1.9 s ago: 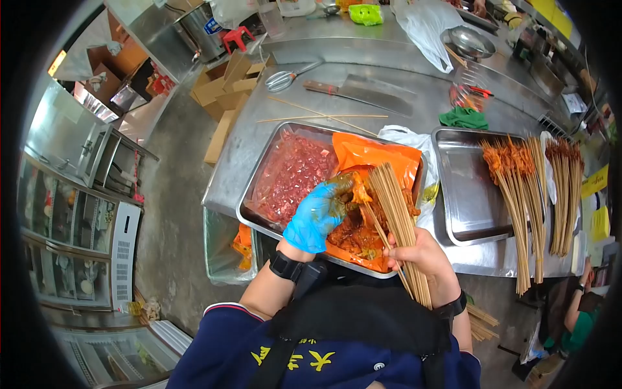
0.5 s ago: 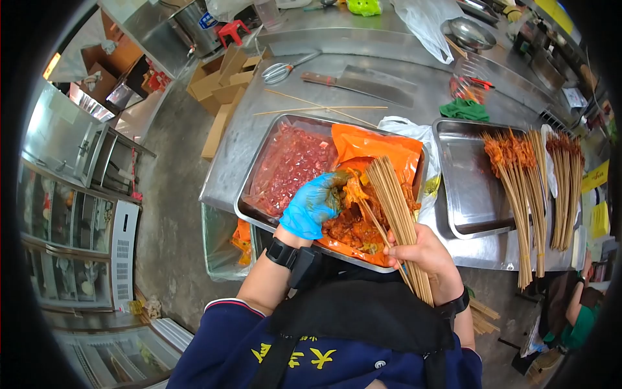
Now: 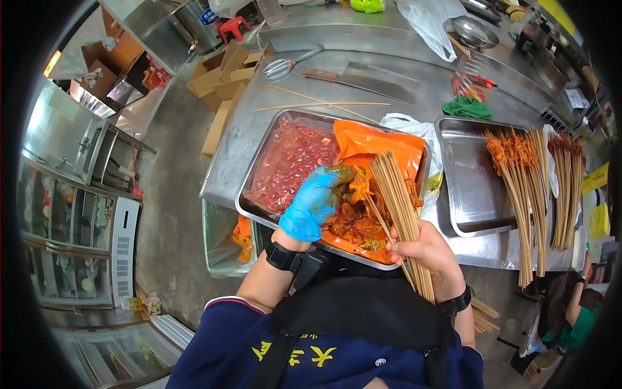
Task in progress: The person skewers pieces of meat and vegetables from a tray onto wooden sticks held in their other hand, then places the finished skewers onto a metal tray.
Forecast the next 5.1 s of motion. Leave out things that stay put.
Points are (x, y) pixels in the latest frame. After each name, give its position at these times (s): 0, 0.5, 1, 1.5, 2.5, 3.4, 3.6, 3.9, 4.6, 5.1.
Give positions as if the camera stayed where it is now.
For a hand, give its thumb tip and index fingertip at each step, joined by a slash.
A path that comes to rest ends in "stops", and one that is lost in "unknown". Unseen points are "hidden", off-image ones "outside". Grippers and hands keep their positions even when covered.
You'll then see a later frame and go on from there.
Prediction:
orange marinated meat piece: (360, 183) (363, 185) (375, 204) (372, 196) (375, 201) (376, 199) (377, 203) (381, 197) hidden hidden
left hand: (346, 171)/(357, 168) (353, 180)/(359, 167) (368, 200)/(373, 191) (362, 196)/(366, 182) (367, 203)/(371, 188) (376, 211)/(381, 198) (374, 200)/(378, 190) (370, 187)/(376, 178) (362, 193)/(371, 188) (363, 195)/(371, 193)
right hand: (392, 247)/(394, 236) (391, 247)/(393, 238) (392, 246)/(394, 237) (394, 245)/(395, 234) (394, 243)/(397, 234) (395, 242)/(399, 234) (394, 244)/(396, 235) (405, 238)/(404, 226) (392, 234)/(383, 230) (392, 235)/(387, 229)

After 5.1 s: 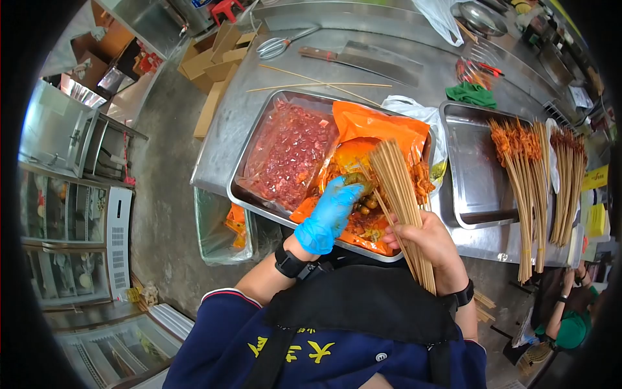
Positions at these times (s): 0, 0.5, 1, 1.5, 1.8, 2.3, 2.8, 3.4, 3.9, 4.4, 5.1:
bundle of wooden skewers: (407, 215) (428, 213) (430, 213) (423, 215) (422, 217) (426, 217) (426, 218) (425, 218) (420, 218) (382, 216) (392, 216)
orange marinated meat piece: hidden hidden hidden hidden hidden hidden hidden hidden (332, 174) (313, 165) (312, 190)
left hand: (365, 183)/(374, 182) (323, 166)/(330, 157) (346, 202)/(342, 191) (325, 169)/(330, 162) (343, 183)/(345, 170) (345, 205)/(352, 192) (334, 191)/(334, 185) (354, 202)/(352, 192) (332, 171)/(337, 166) (311, 162)/(322, 152) (302, 189)/(318, 176)
right hand: (396, 228)/(390, 221) (413, 226)/(414, 218) (419, 225)/(417, 217) (409, 229)/(411, 219) (408, 231)/(410, 222) (412, 232)/(413, 223) (413, 232)/(413, 223) (410, 232)/(411, 224) (406, 232)/(408, 225) (368, 238)/(371, 230) (382, 241)/(383, 234)

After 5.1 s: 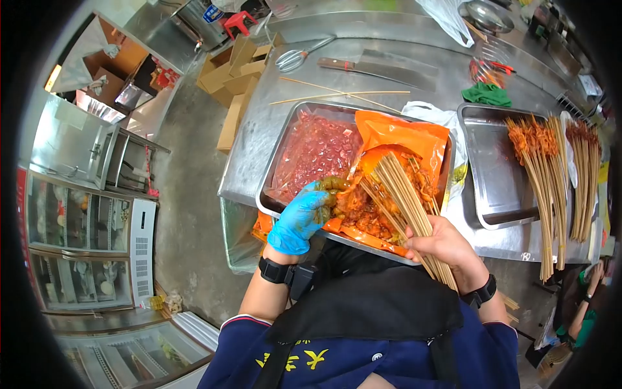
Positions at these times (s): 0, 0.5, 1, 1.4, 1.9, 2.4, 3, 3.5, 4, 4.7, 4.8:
bundle of wooden skewers: (417, 220) (426, 217) (456, 208) (465, 216) (455, 211) (446, 213) (449, 204) (442, 197) (440, 202) (443, 202) (445, 201)
orange marinated meat piece: (340, 197) (371, 174) (384, 160) (403, 175) (385, 165) (391, 164) (376, 154) (376, 149) (384, 150) (387, 148) (389, 147)
left hand: (331, 196)/(345, 184) (366, 186)/(371, 173) (380, 172)/(381, 149) (395, 170)/(395, 157) (380, 167)/(385, 157) (389, 175)/(393, 158) (360, 151)/(371, 143) (379, 158)/(380, 138) (377, 156)/(384, 138) (375, 145)/(382, 133) (376, 145)/(382, 132)
right hand: (408, 243)/(409, 237) (419, 242)/(418, 233) (448, 228)/(447, 220) (459, 238)/(457, 230) (447, 232)/(444, 223) (438, 238)/(437, 229) (441, 227)/(441, 220) (436, 222)/(435, 215) stops

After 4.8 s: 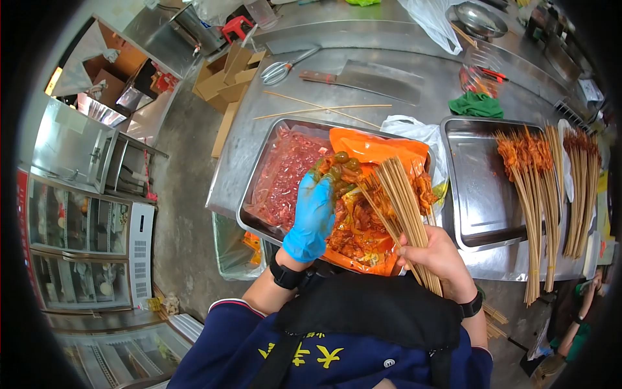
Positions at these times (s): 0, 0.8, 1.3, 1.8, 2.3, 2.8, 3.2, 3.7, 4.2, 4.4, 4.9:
orange marinated meat piece: (352, 173) (361, 185) (361, 189) (364, 187) (371, 192) (385, 212) (382, 206) hidden hidden hidden hidden
left hand: (337, 172)/(346, 157) (355, 194)/(361, 175) (349, 178)/(364, 172) (349, 176)/(365, 168) (355, 185)/(358, 166) (377, 211)/(386, 195) (373, 201)/(376, 179) (364, 201)/(356, 169) (364, 201)/(376, 193) (361, 200)/(372, 196) (359, 196)/(370, 189)
right hand: (402, 251)/(402, 242) (400, 250)/(401, 241) (403, 251)/(401, 242) (403, 249)/(403, 241) (400, 248)/(401, 240) (400, 245)/(402, 237) (403, 246)/(404, 238) (405, 241)/(397, 230) (395, 243)/(390, 234) (395, 242)/(392, 234) (400, 239)/(396, 234)

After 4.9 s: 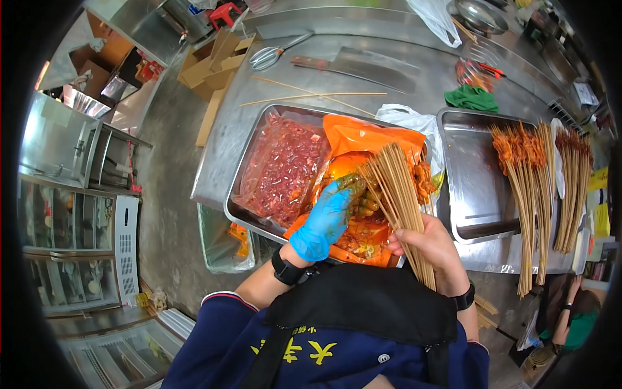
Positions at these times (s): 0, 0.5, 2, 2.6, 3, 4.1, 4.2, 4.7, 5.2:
bundle of wooden skewers: (408, 215) (405, 216) (446, 219) (454, 224) (454, 223) (435, 222) (434, 220) (428, 217) (409, 223)
orange marinated meat piece: hidden hidden hidden hidden hidden hidden hidden (336, 206) (331, 177)
left hand: (357, 186)/(368, 179) (364, 187)/(369, 181) (350, 206)/(354, 186) (369, 219)/(374, 198) (376, 185)/(378, 170) (330, 182)/(333, 177) (332, 184)/(336, 175) (338, 213)/(333, 209) (318, 173)/(324, 150)
right hand: (399, 232)/(394, 226) (395, 234)/(394, 228) (444, 202)/(438, 197) (458, 209)/(450, 205) (457, 210)/(448, 206) (428, 223)/(423, 219) (429, 221)/(424, 217) (422, 225)/(418, 222) (401, 238)/(397, 233)

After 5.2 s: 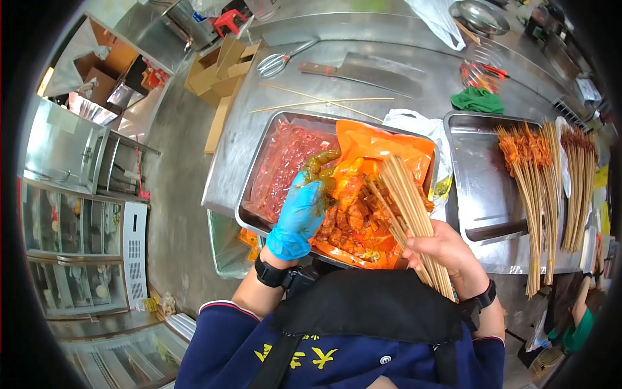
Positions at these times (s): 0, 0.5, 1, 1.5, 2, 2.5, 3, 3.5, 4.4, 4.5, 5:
orange marinated meat piece: (342, 183) (363, 182) (361, 185) (355, 186) (358, 187) (346, 173) (351, 177) (352, 173) (339, 168) stops
left hand: (330, 180)/(335, 156) (355, 190)/(351, 159) (354, 188)/(354, 175) (345, 177)/(346, 153) (348, 187)/(352, 173) (331, 172)/(337, 160) (351, 182)/(350, 155) (351, 182)/(352, 158) (325, 160)/(337, 152) (328, 160)/(340, 150) (323, 161)/(337, 151)

